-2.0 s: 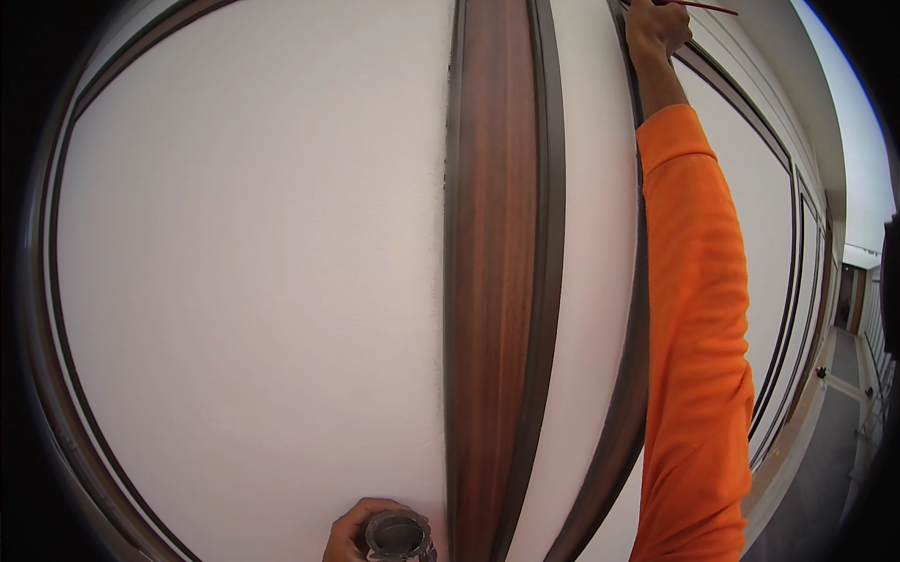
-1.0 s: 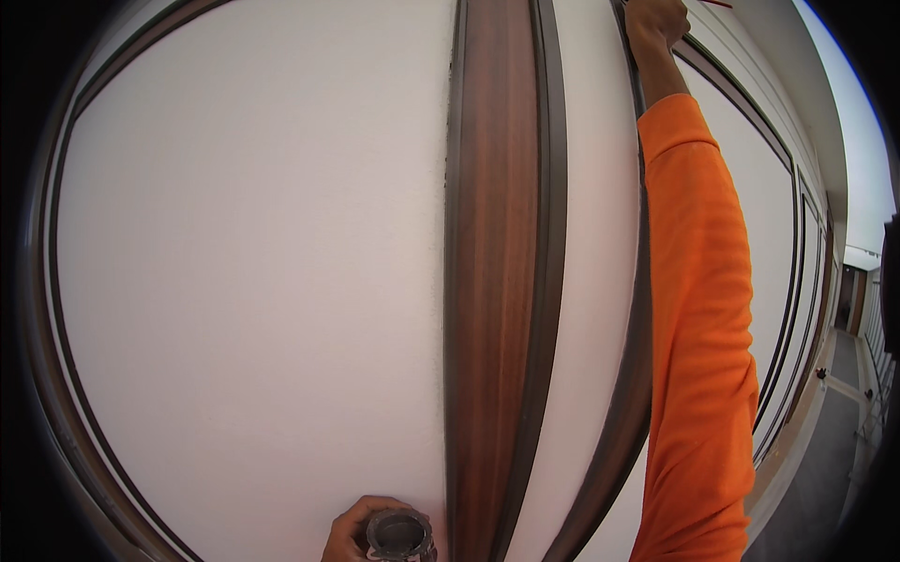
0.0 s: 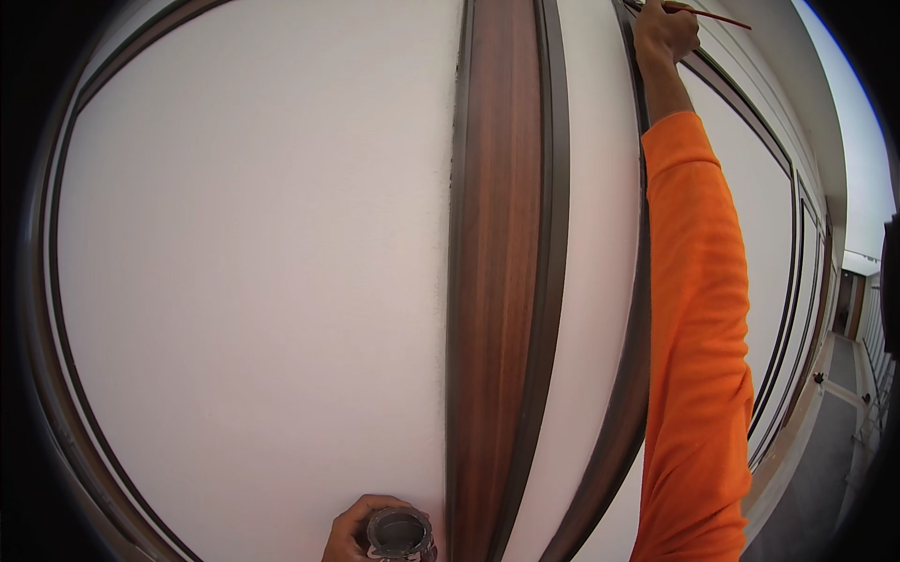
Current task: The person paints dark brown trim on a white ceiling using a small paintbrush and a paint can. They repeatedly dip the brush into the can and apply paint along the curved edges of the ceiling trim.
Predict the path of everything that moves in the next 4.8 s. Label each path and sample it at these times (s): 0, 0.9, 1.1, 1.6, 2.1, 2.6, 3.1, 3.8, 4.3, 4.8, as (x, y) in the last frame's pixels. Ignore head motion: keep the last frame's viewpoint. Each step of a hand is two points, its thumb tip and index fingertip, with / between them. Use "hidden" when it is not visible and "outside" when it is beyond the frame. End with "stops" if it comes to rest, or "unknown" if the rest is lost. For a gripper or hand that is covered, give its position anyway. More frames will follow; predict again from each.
thin red-handled paintbrush: (690, 10) (682, 3) (686, 3) (688, 9) (687, 8) (686, 9) (685, 9) (684, 10) outside outside
right hand: outside/(662, 5) outside/(655, 3) outside/(655, 1) outside/(660, 5) outside/(657, 5) outside outside/(655, 4) outside/(656, 6) outside outside

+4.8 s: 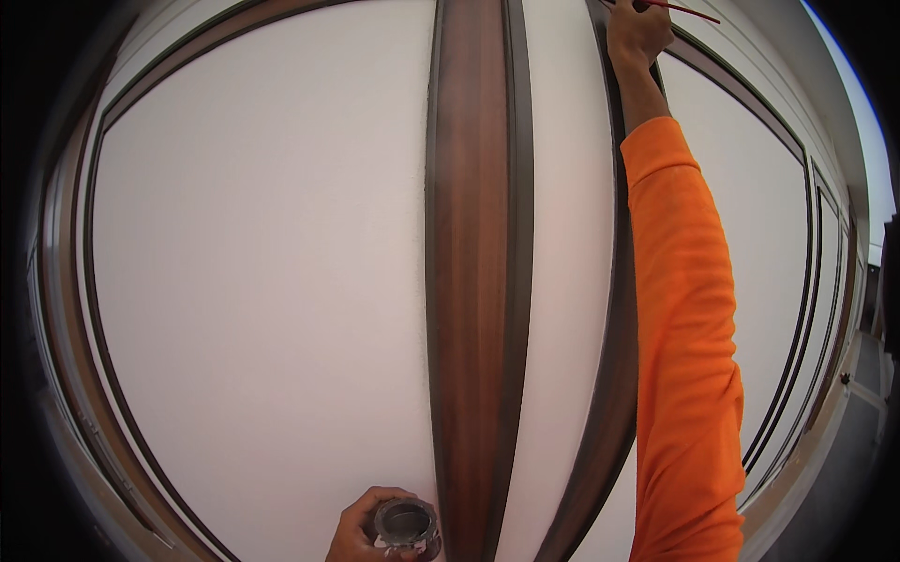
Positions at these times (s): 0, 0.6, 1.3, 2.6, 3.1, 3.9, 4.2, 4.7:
thin red-handled paintbrush: (664, 4) (751, 194) (627, 445) (643, 433) (637, 431) (744, 167) (739, 106) (737, 82)
small open paint can: hidden (482, 539) (557, 514) (569, 494) (545, 496) (493, 504) stops
right hand: outside/(631, 0) (728, 188)/(721, 166) (589, 484)/(591, 466) (612, 456)/(619, 451) (626, 430)/(621, 434) (730, 149)/(724, 148) (712, 79)/(706, 83) (683, 43)/(676, 50)

